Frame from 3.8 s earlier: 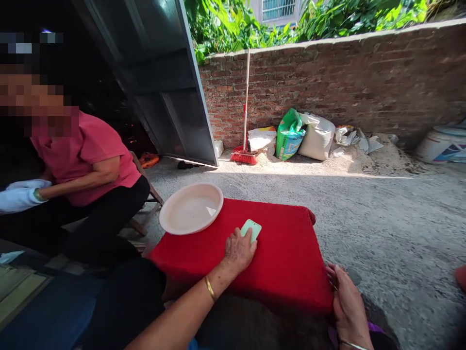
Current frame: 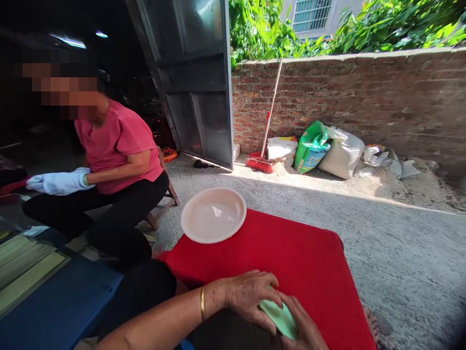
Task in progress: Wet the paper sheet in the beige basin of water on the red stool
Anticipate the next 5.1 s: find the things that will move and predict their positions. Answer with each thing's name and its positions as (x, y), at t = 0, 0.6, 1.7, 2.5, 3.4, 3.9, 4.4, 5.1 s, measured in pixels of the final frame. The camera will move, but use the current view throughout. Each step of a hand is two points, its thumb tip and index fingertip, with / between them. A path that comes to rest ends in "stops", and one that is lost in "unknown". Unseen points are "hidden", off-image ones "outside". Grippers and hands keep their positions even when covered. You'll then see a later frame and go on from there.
light green scrub brush: (279, 317) (327, 255) hidden (319, 288) (271, 316) (310, 338) (279, 303) (247, 265)
beige plastic basin: (213, 215) (213, 215) (213, 215) (213, 215) (213, 215) (213, 215) (213, 215) (223, 214)
left hand: (273, 335)/(279, 302) (247, 279)/(253, 255) (248, 278)/(254, 254) (247, 270)/(253, 253) (246, 268)/(252, 254) (247, 272)/(252, 254) (201, 265)/(210, 259) (193, 221)/(196, 216)
right hand: (279, 330)/(272, 300) (312, 255)/(325, 254) unknown

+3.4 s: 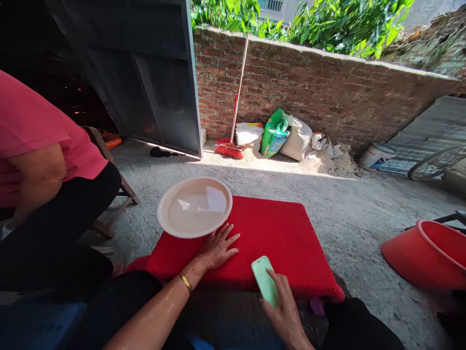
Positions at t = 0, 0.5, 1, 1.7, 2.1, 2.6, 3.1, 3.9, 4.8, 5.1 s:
light green scrub brush: (265, 280) (293, 284) (269, 268) (238, 246) (184, 268) (218, 243) (306, 250) (313, 244) (281, 255) (260, 249)
beige plastic basin: (195, 207) (195, 207) (195, 207) (205, 205) stops
left hand: (236, 249)/(239, 235) (237, 252)/(240, 236) (196, 260)/(204, 251) (173, 217)/(174, 211) (172, 217)/(174, 209) (174, 217)/(172, 205) (175, 217)/(174, 207) (175, 218)/(173, 206) (177, 215)/(172, 206) (175, 214)/(160, 201)
right hand: (268, 294)/(269, 270) (287, 294)/(299, 275) unknown

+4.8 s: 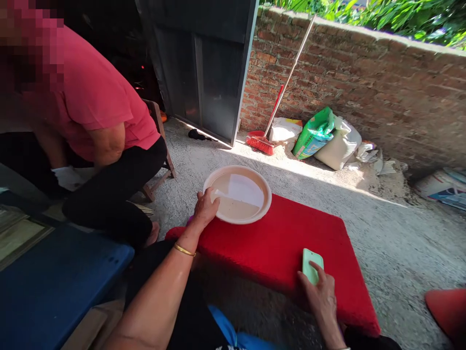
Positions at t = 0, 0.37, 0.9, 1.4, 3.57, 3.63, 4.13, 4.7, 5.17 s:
light green scrub brush: (313, 266) (293, 254) (270, 224) (342, 245) (349, 229) (338, 221) (294, 204) (299, 203) (284, 206)
left hand: (217, 198)/(213, 189) (215, 197)/(204, 181) (212, 197)/(203, 182) (213, 198)/(206, 183) (212, 199)/(209, 186) stops
right hand: (302, 272)/(309, 265) (289, 264)/(290, 253) (262, 227)/(267, 219) (327, 237)/(337, 239) (332, 221)/(344, 226) (324, 218)/(336, 222) (280, 208)/(283, 204) (289, 204)/(295, 203) (275, 209)/(280, 205)

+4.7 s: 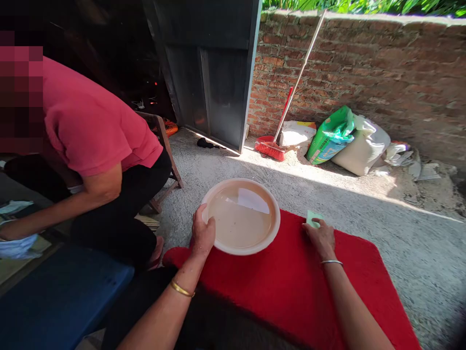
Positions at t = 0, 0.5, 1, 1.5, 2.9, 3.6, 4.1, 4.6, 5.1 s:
light green scrub brush: (315, 222) (297, 226) (286, 241) (391, 311) (379, 336) outside outside outside outside
right hand: (304, 223)/(310, 221) (285, 230)/(292, 224) (276, 248)/(282, 239) (367, 303)/(369, 300) (344, 339)/(345, 322) outside outside outside outside

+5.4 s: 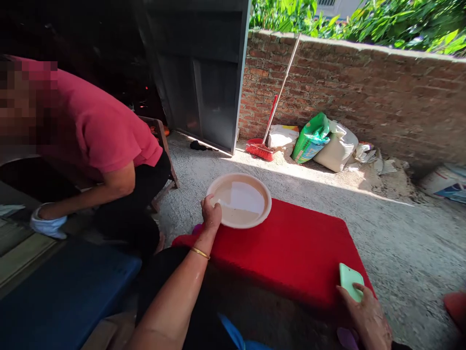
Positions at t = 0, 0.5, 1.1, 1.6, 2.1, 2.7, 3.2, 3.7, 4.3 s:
light green scrub brush: (352, 283) (286, 252) (249, 254) (253, 268) (376, 269) (353, 237) (337, 224) (275, 203) (285, 208)
right hand: (341, 280)/(352, 283) (283, 262)/(285, 252) (251, 263)/(254, 252) (257, 283)/(257, 268) (360, 260)/(367, 265) (344, 233)/(352, 239) (328, 225)/(334, 228) (269, 207)/(273, 204) (279, 211)/(285, 210)

